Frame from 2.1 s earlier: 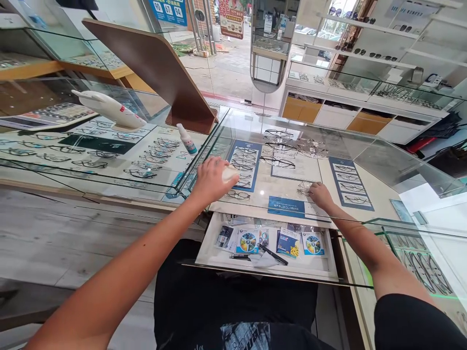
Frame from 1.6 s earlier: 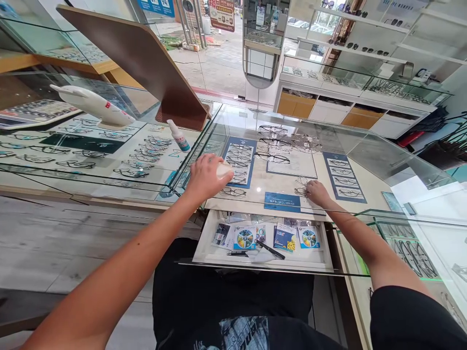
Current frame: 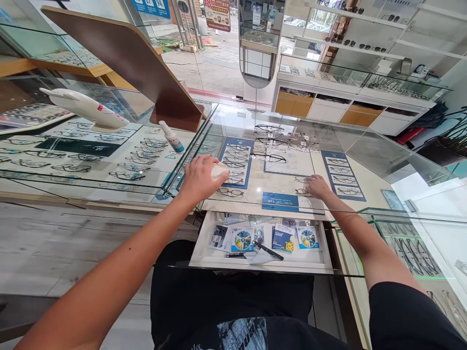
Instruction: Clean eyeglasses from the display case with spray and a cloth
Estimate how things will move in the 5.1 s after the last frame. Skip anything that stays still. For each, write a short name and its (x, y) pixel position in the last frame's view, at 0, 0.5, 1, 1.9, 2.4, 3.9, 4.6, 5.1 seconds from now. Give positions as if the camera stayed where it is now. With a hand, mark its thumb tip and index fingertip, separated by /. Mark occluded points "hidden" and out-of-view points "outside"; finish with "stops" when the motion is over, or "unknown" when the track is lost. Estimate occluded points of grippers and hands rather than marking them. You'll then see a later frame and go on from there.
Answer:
thin metal-frame eyeglasses: (304, 193) (302, 179) stops
thin rose-gold eyeglasses: (302, 145) (302, 145) (302, 145) (296, 142) (301, 160) (300, 165) stops
right hand: (307, 186)/(305, 183) (287, 198)/(293, 204) (269, 208)/(292, 218) (302, 148)/(302, 149) (302, 165)/(303, 166) (303, 171)/(301, 171) stops

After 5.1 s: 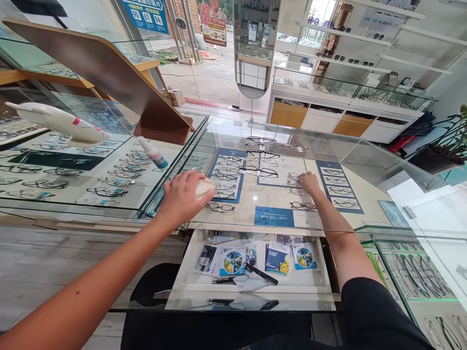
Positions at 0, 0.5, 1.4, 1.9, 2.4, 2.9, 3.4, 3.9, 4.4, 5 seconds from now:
right hand: (301, 181)/(298, 184) (299, 180)/(297, 182) (300, 180)/(298, 181) (300, 180)/(299, 182) (300, 180)/(298, 182) (300, 180)/(298, 183) (300, 181)/(298, 183) (298, 178)/(294, 177) (298, 177)/(295, 177) (251, 206)/(246, 207)

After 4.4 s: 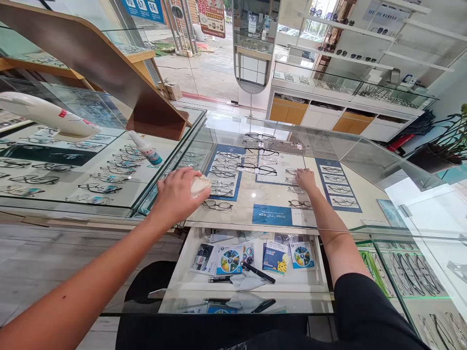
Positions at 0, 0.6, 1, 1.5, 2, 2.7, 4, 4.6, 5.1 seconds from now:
thin light wire-frame eyeglasses: (292, 145) (292, 145) (292, 145) (297, 142) (290, 147) (280, 206) (293, 165) stops
right hand: (297, 175)/(294, 175) (248, 204)/(244, 205) (230, 265)/(224, 272) (304, 146)/(298, 145) (297, 150)/(292, 147) (289, 222)/(283, 211) (294, 168)/(293, 167) stops

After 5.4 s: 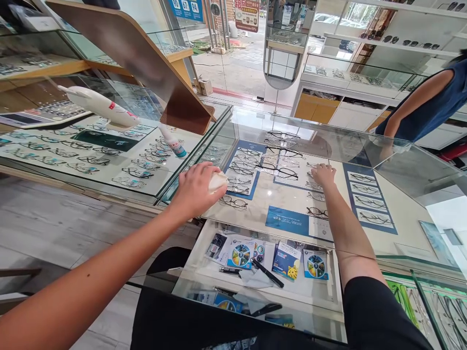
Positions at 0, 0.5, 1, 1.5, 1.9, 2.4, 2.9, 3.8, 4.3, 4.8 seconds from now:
cream cleaning cloth: (217, 182) (219, 180) (216, 176) (210, 175) stops
dark round-frame eyeglasses: (280, 171) (280, 171) (280, 171) (280, 171) (280, 171) (288, 170) (292, 201) (292, 213) (291, 204) (294, 205)
left hand: (223, 185)/(220, 173) (226, 184)/(221, 172) (222, 180)/(217, 163) (262, 178)/(264, 174) (279, 169)/(276, 166) (279, 168)/(276, 166) (281, 193)/(275, 192) (287, 213)/(289, 204) (284, 198)/(281, 201) (286, 201)/(283, 202)
right hand: (313, 168)/(315, 166) (272, 189)/(265, 186) (256, 262)/(248, 263) (350, 194)/(352, 183) stops

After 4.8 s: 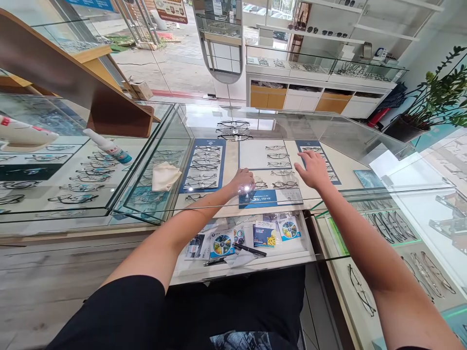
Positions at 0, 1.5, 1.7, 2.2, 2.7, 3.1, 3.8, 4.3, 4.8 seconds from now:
black-frame eyeglasses: (233, 132) (233, 132) (233, 132) (233, 132) (239, 135) (238, 135) (246, 175) (260, 258) (251, 188)
left hand: (253, 185)/(252, 188) (254, 186)/(255, 188) (255, 196)/(257, 196) (257, 165)/(250, 173) (238, 137)/(232, 137) (234, 138)/(232, 138) (237, 173)/(236, 174) (257, 257)/(254, 259) (251, 193)/(252, 194)

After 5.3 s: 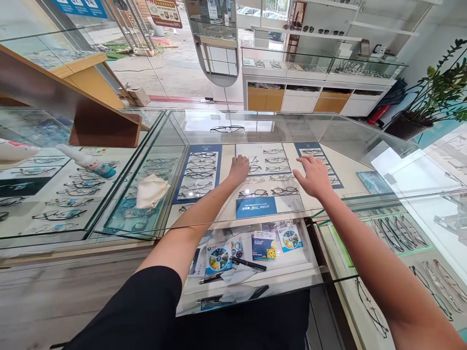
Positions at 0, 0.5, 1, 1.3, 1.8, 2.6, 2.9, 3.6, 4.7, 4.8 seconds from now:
dark thin-rimmed eyeglasses: (228, 128) (228, 128) (228, 128) (228, 128) (228, 128) (228, 128) (228, 128) (243, 131) (248, 190) (247, 177)
left hand: (247, 171)/(250, 168) (253, 174)/(253, 171) (256, 164)/(251, 164) (258, 164)/(252, 166) (259, 165)/(253, 167) (269, 211)/(265, 207) (244, 143)/(236, 133) (248, 146)/(240, 134) (260, 207)/(257, 195) (257, 192)/(255, 182)

